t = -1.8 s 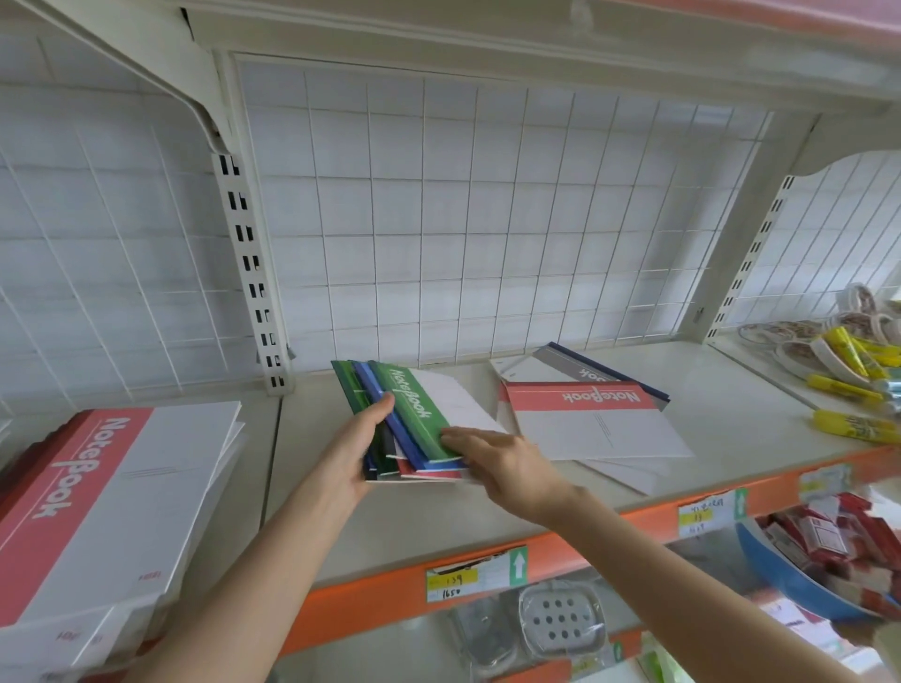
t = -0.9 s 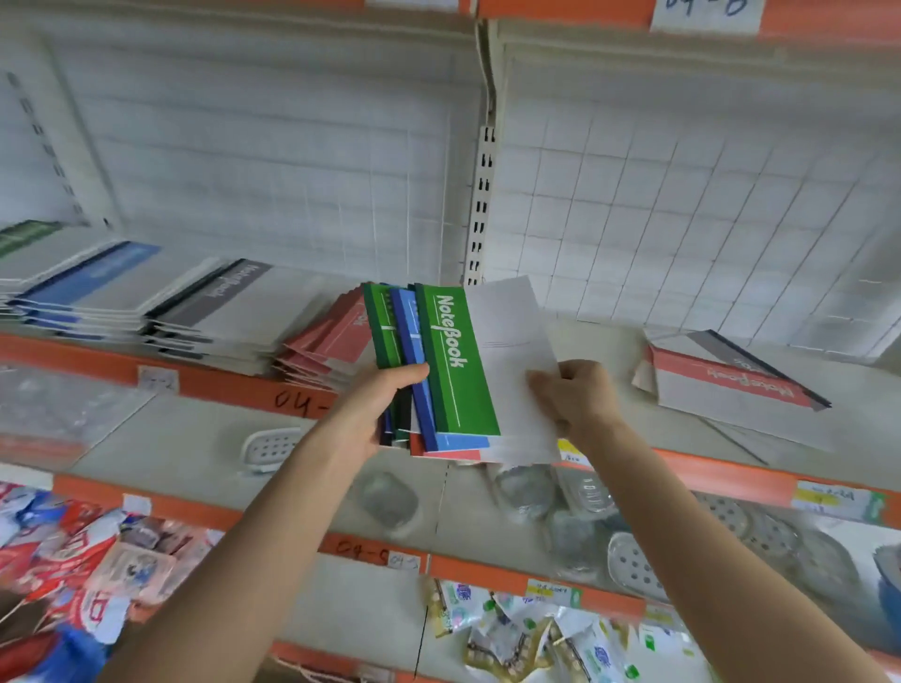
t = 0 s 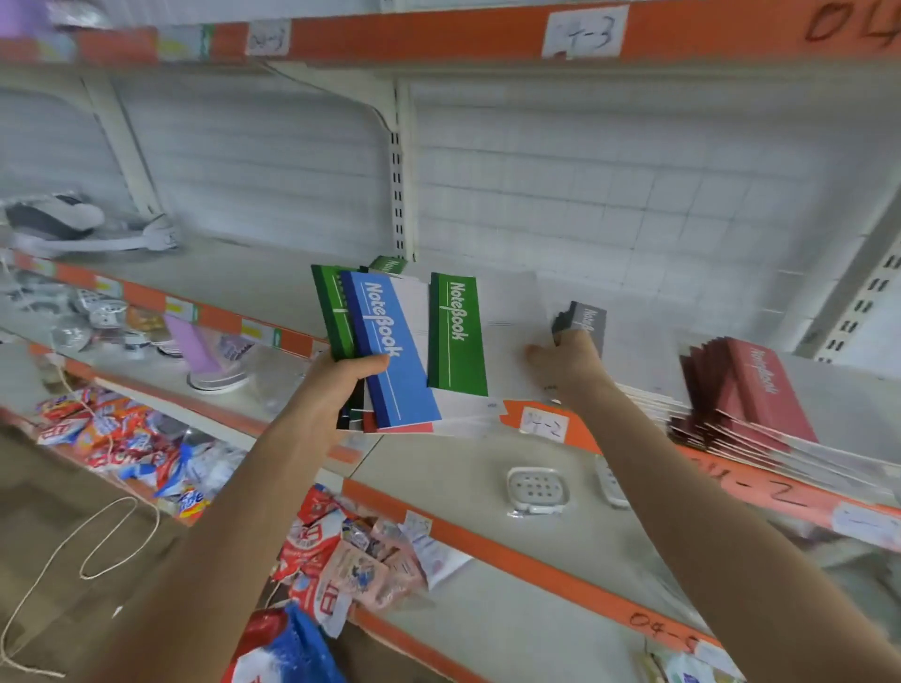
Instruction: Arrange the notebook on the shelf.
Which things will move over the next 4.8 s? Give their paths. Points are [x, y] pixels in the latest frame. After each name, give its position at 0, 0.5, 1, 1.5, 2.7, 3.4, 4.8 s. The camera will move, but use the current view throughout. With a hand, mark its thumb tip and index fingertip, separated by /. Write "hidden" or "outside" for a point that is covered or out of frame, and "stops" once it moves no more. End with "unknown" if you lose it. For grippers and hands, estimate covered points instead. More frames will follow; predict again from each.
green and white notebook: [490, 335] [440, 283] [412, 293] stops
blue and white notebook: [408, 352] [346, 299] [374, 284] [460, 300] hidden [469, 321] [469, 321]
gray and white notebook: hidden hidden hidden [336, 293] [447, 282] [639, 346] [602, 331]
red and white notebook: [408, 428] [323, 348] [336, 324] [381, 341] [445, 355] [541, 325] [839, 417]
green and white notebook: [334, 310] [258, 246] [284, 226] [329, 233] [390, 246] [480, 274] [698, 314]
left hand: [389, 355]/[378, 351] [286, 277]/[284, 285] [304, 261]/[306, 262] [357, 266]/[363, 264] [422, 282]/[418, 275] [502, 301]/[504, 300] [669, 332]/[670, 317]
right hand: [530, 351]/[529, 355] [471, 285]/[476, 282] [424, 270]/[427, 290] [439, 305]/[460, 304] [480, 311]/[491, 326] [682, 366]/[700, 368] [876, 427]/outside

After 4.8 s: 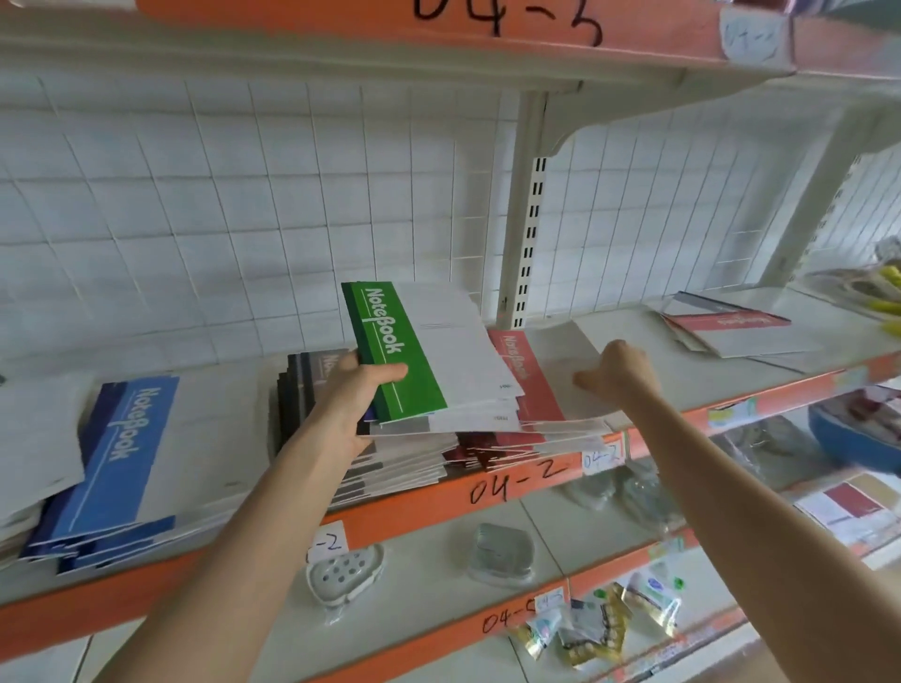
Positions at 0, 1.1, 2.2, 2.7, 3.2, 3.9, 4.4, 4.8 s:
green and white notebook: [429, 349] [157, 406] outside outside outside outside hidden hidden
blue and white notebook: [436, 421] [52, 487] [91, 403] [242, 415] [149, 428] [149, 428] [149, 428] hidden
gray and white notebook: hidden [125, 562] outside [36, 444] [242, 404] [351, 401] [336, 403] [336, 403]
left hand: [409, 372]/[403, 353] outside outside outside [138, 423]/[142, 405] [429, 458]/[410, 418] [485, 392]/[456, 362] [623, 350]/[600, 328]
right hand: [579, 377]/[599, 373] [228, 418]/[237, 400] [95, 441]/[101, 451] [262, 422]/[277, 423] [356, 384]/[368, 402] [460, 383]/[459, 392] [549, 375]/[542, 355] [659, 360]/[660, 355]

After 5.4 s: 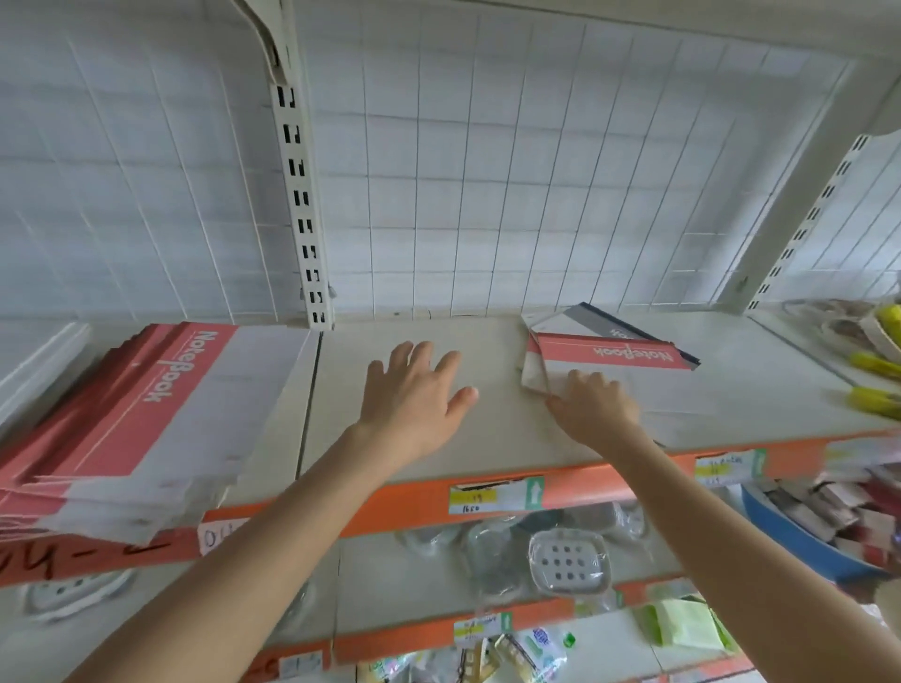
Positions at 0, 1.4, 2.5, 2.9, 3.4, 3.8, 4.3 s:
red and white notebook: [619, 369] [474, 391] [467, 452] [477, 445] [429, 440] [379, 442] [414, 454]
gray and white notebook: [591, 325] [616, 341] [486, 377] [490, 381] [457, 362] [389, 409] [411, 341]
blue and white notebook: hidden [649, 332] [624, 345] [617, 339] [589, 312] [499, 368] [487, 384]
left hand: [468, 381]/[450, 349] [469, 392]/[467, 386] [460, 400]/[467, 391] [472, 386]/[478, 389] [433, 357]/[442, 373] [410, 368]/[428, 387] [432, 397]/[443, 407]
right hand: [556, 392]/[574, 386] [624, 350]/[612, 339] [607, 357]/[609, 362] [635, 351]/[624, 342] [656, 326]/[640, 322] [595, 340]/[571, 342] [553, 367]/[541, 376]

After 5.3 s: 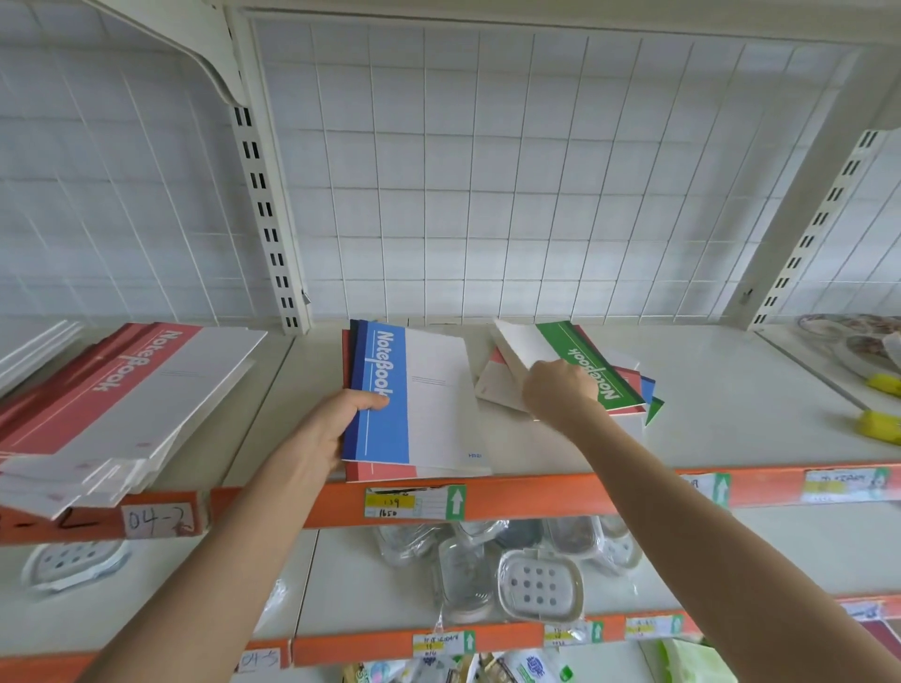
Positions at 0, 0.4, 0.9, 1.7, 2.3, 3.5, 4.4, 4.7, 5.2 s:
red and white notebook: [394, 472] [396, 459] [385, 469] [355, 456] [355, 486] [338, 446] [355, 469] [360, 464] [349, 455]
blue and white notebook: [411, 394] [412, 402] [398, 403] [366, 391] [364, 469] [331, 435] [348, 454] [347, 448] hidden
green and white notebook: [563, 363] [506, 360] [513, 371] [484, 345] [442, 435] [370, 403] [361, 446] [360, 438] hidden
red and white notebook: hidden [579, 346] [579, 346] [579, 346] [579, 346] [421, 373] [393, 377] [377, 374] [350, 376]
red and white notebook: hidden hidden hidden hidden [590, 376] [590, 376] [559, 382] [566, 379] [407, 384]
left hand: [392, 406]/[387, 406] [386, 391]/[387, 404] [374, 394]/[371, 406] [349, 370]/[366, 396] [415, 424]/[418, 427] [347, 369]/[362, 382] [366, 403]/[367, 403] [354, 396]/[351, 394] [349, 359]/[373, 388]
right hand: [547, 384]/[545, 384] [567, 364]/[558, 376] [551, 395]/[593, 368] [547, 319]/[544, 304] [460, 335]/[465, 324] [495, 357]/[489, 372] [509, 394]/[513, 363] [530, 372]/[530, 368] [474, 386]/[457, 398]

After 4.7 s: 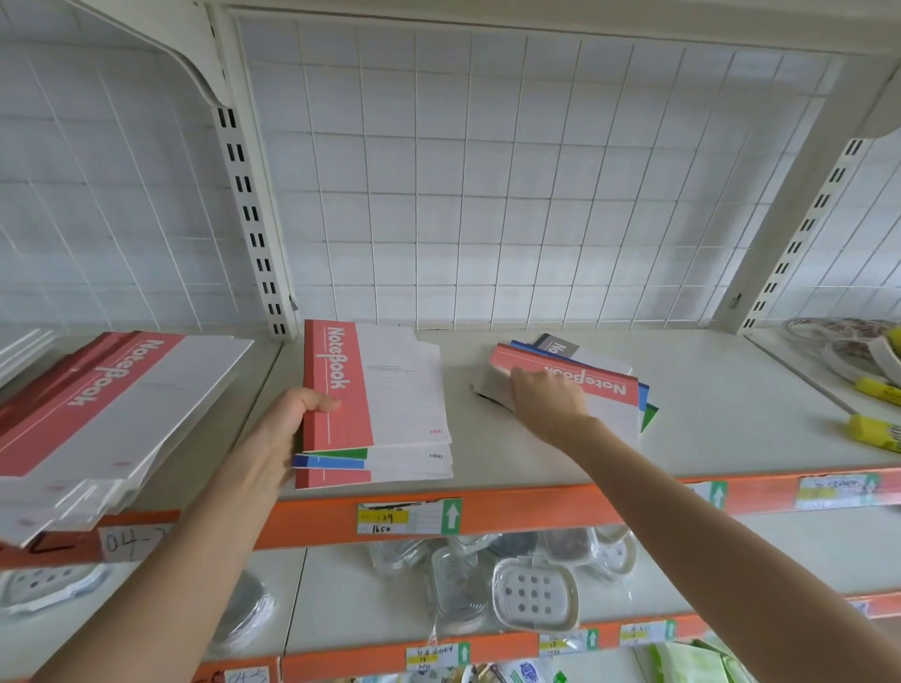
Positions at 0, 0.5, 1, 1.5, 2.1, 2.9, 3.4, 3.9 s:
red and white notebook: [352, 477] [340, 468] [353, 483] [355, 482] [347, 464] [311, 479] [319, 479] [326, 477]
red and white notebook: [369, 384] [341, 388] [336, 362] [338, 364] hidden hidden hidden hidden
red and white notebook: [563, 390] [403, 402] [390, 406] [392, 410] [377, 401] [350, 351] [359, 351] [366, 345]
blue and white notebook: [642, 396] [642, 396] [563, 390] [577, 388] [526, 315] [389, 423] [397, 424] [402, 423]
green and white notebook: [649, 415] [649, 415] [649, 415] [649, 415] [649, 415] [563, 394] [563, 399] [561, 362]
left hand: [345, 407]/[342, 405] [339, 369]/[365, 399] [361, 400]/[359, 412] [366, 401]/[364, 413] [343, 376]/[353, 396] [347, 402]/[346, 412] [359, 407]/[355, 416] [363, 402]/[361, 410]
right hand: [525, 380]/[524, 376] [469, 396]/[451, 409] [518, 402]/[530, 387] [543, 392]/[536, 382] [572, 343]/[556, 345] [519, 411]/[538, 404] [536, 406]/[549, 395] [616, 364]/[612, 364]

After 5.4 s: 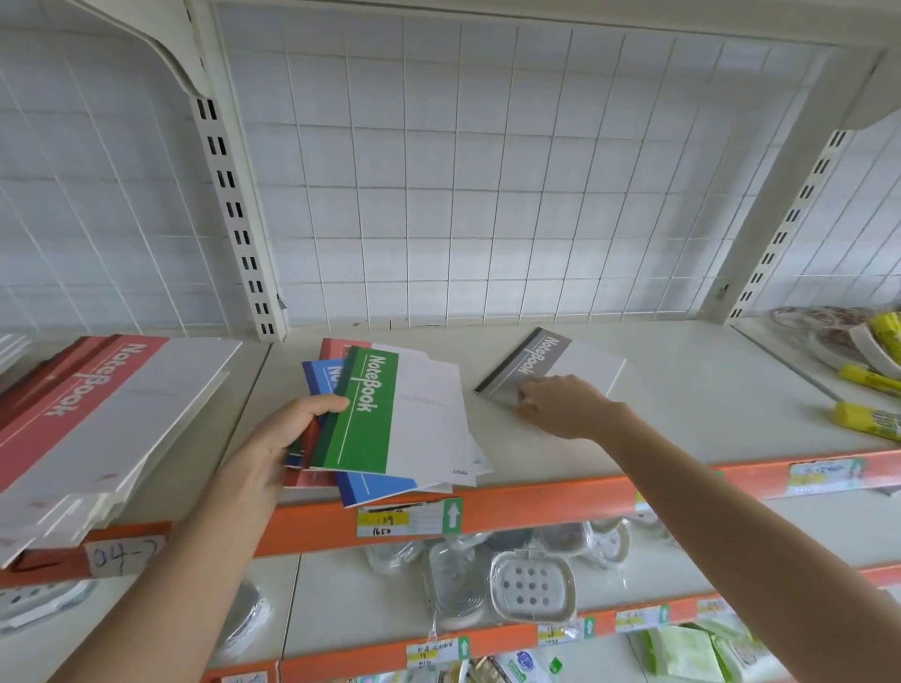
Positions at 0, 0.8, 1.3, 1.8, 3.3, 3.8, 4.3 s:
red and white notebook: [310, 479] [293, 471] outside outside outside outside outside
red and white notebook: [349, 348] [263, 320] outside outside outside outside outside
blue and white notebook: [373, 486] [362, 465] [60, 535] outside outside outside outside
green and white notebook: [394, 413] [303, 430] outside outside outside outside hidden
gray and white notebook: [552, 373] [362, 377] [42, 396] outside outside stops
left hand: [347, 409]/[353, 421] [312, 377]/[310, 375] outside outside outside outside outside
right hand: [518, 399]/[528, 398] [402, 376]/[411, 357] [172, 390]/[181, 404] outside outside outside outside

